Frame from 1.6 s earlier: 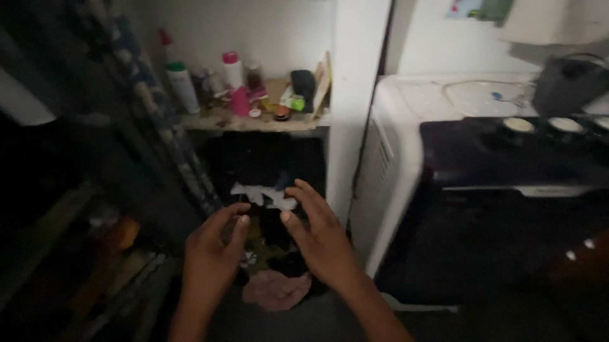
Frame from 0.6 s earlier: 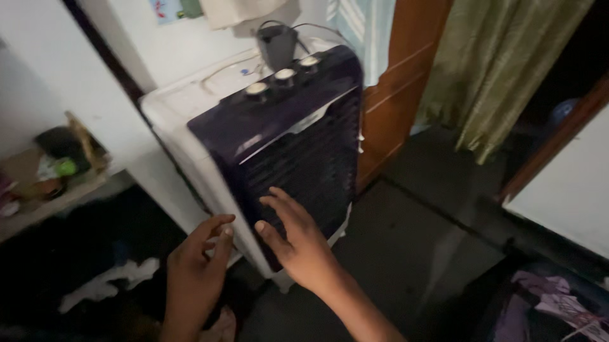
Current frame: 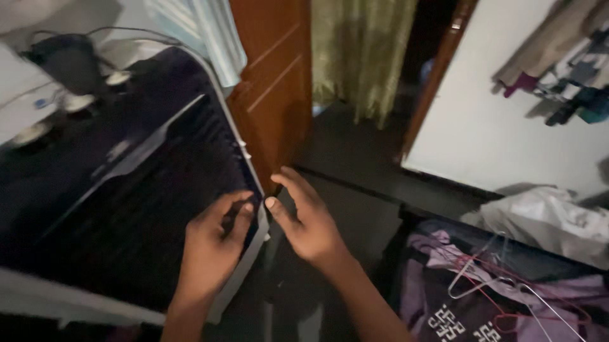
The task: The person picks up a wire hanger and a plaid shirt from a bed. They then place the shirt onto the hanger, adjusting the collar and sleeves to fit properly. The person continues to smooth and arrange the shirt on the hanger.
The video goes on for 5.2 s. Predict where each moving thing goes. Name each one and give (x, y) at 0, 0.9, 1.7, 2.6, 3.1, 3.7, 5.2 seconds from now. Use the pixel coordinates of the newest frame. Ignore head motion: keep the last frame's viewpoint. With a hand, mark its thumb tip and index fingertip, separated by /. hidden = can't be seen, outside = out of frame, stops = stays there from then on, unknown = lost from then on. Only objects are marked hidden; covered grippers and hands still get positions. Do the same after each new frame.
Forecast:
white wire hanger: (481, 266) (481, 266) (481, 266) (481, 266) (481, 266) (481, 275) (576, 254)
left hand: (250, 205)/(249, 190) (334, 159)/(339, 154) (356, 150)/(360, 142) (480, 214)/(479, 202) (467, 223)/(463, 216) (446, 220)/(441, 213) (472, 227)/(470, 222)
right hand: (268, 200)/(277, 174) (353, 174)/(370, 152) (369, 166)/(390, 144) (479, 257)/(495, 252) (448, 308)/(462, 306) (434, 306)/(437, 302) (536, 250)/(529, 249)

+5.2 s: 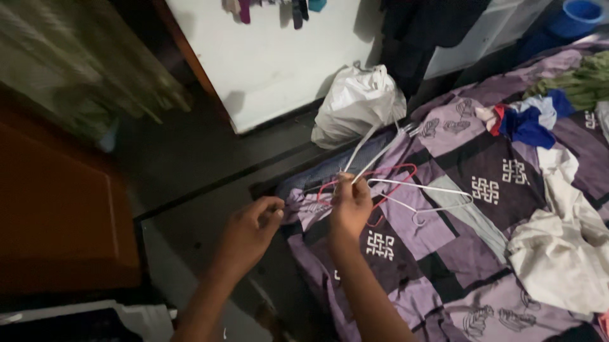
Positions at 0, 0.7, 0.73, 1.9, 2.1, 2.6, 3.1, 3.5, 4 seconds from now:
white wire hanger: (366, 161) (196, 154) (192, 156) (203, 161) (189, 141) (125, 113) (97, 106) (106, 62) (131, 25)
left hand: (282, 214)/(281, 204) (186, 189)/(206, 177) (182, 189)/(202, 178) (196, 180)/(201, 174) (193, 170)/(196, 165) (131, 146)/(135, 142) (90, 125)/(110, 130) (100, 79)/(107, 73) (136, 14)/outside
right hand: (344, 177)/(340, 178) (288, 186)/(276, 186) (288, 186)/(276, 186) (253, 153)/(252, 156) (232, 132)/(228, 136) (164, 90)/(157, 99) (131, 79)/(126, 83) (133, 36)/(132, 41) (148, 21)/(148, 21)

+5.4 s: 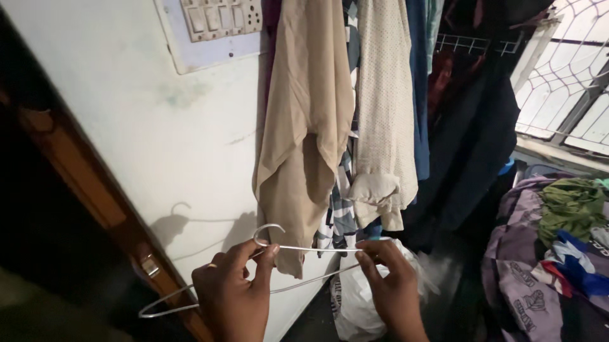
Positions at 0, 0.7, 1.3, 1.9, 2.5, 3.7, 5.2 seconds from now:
white wire hanger: (265, 271) (317, 185) (341, 161) (349, 141) (374, 80) (390, 25) (419, 35)
left hand: (274, 247)/(260, 243) (317, 167)/(304, 164) (326, 152)/(316, 152) (326, 131)/(319, 131) (376, 61)/(367, 51) outside outside
right hand: (356, 253)/(359, 247) (386, 174)/(388, 158) (405, 136)/(402, 126) (415, 118)/(418, 97) (432, 66)/(425, 61) outside outside

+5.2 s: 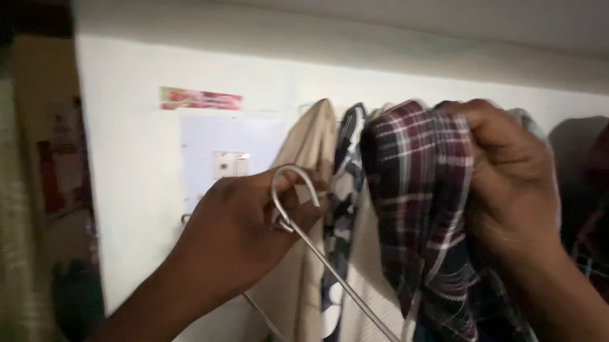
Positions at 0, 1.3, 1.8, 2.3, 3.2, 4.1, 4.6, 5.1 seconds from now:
white wire hanger: (309, 285) outside outside outside outside outside outside outside
dark purple plaid shirt: (438, 228) outside outside outside outside outside outside outside
left hand: (328, 208)/(326, 191) outside outside outside outside outside outside outside
right hand: (444, 136)/(428, 133) outside outside outside outside outside outside outside

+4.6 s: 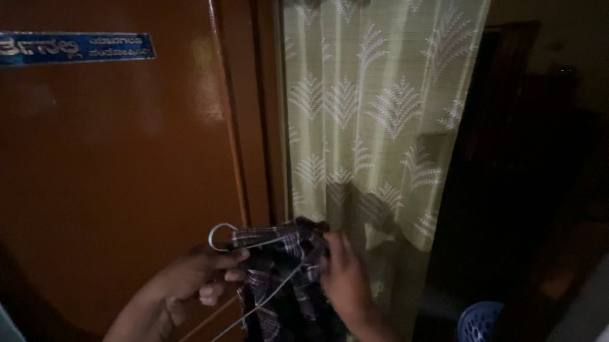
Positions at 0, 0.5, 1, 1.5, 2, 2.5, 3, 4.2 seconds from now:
white wire hanger: (228, 290) (233, 286) (244, 299) (254, 315) (247, 305) (262, 297) (273, 315) (314, 324)
dark purple plaid shirt: (285, 285) (287, 285) (286, 308) (288, 328) (274, 321) (264, 328) (268, 326) (322, 339)
left hand: (242, 249)/(242, 256) (244, 248)/(241, 264) (258, 267)/(263, 251) (274, 293)/(279, 274) (214, 250)/(216, 256) (170, 265)/(178, 255) (243, 321)/(248, 291) (306, 305)/(298, 272)
right hand: (324, 261)/(329, 236) (255, 328)/(259, 278) (282, 273)/(305, 240) (259, 259)/(266, 252) (275, 273)/(300, 285) (292, 277)/(309, 299) (278, 270)/(293, 289) (304, 259)/(307, 263)

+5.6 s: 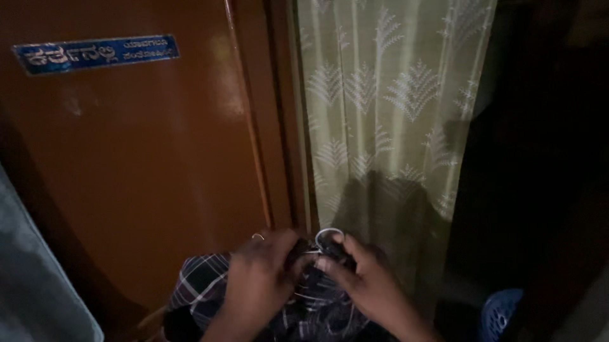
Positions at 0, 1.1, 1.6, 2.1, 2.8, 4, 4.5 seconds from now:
white wire hanger: (314, 283) (352, 266) (330, 257) (327, 259) (286, 270) (255, 288) (285, 270)
dark purple plaid shirt: (304, 309) (331, 295) (331, 294) (318, 296) (282, 315) (254, 323) (263, 306)
left hand: (309, 259)/(300, 240) (263, 284)/(249, 263) (255, 262)/(263, 247) (264, 273)/(273, 245) (220, 271)/(230, 257) (234, 291)/(225, 290) (200, 293)/(151, 268)
right hand: (323, 263)/(327, 244) (362, 237)/(356, 221) (377, 242)/(381, 223) (355, 238)/(363, 224) (342, 256)/(342, 244) (256, 232)/(254, 241) (297, 214)/(292, 232)

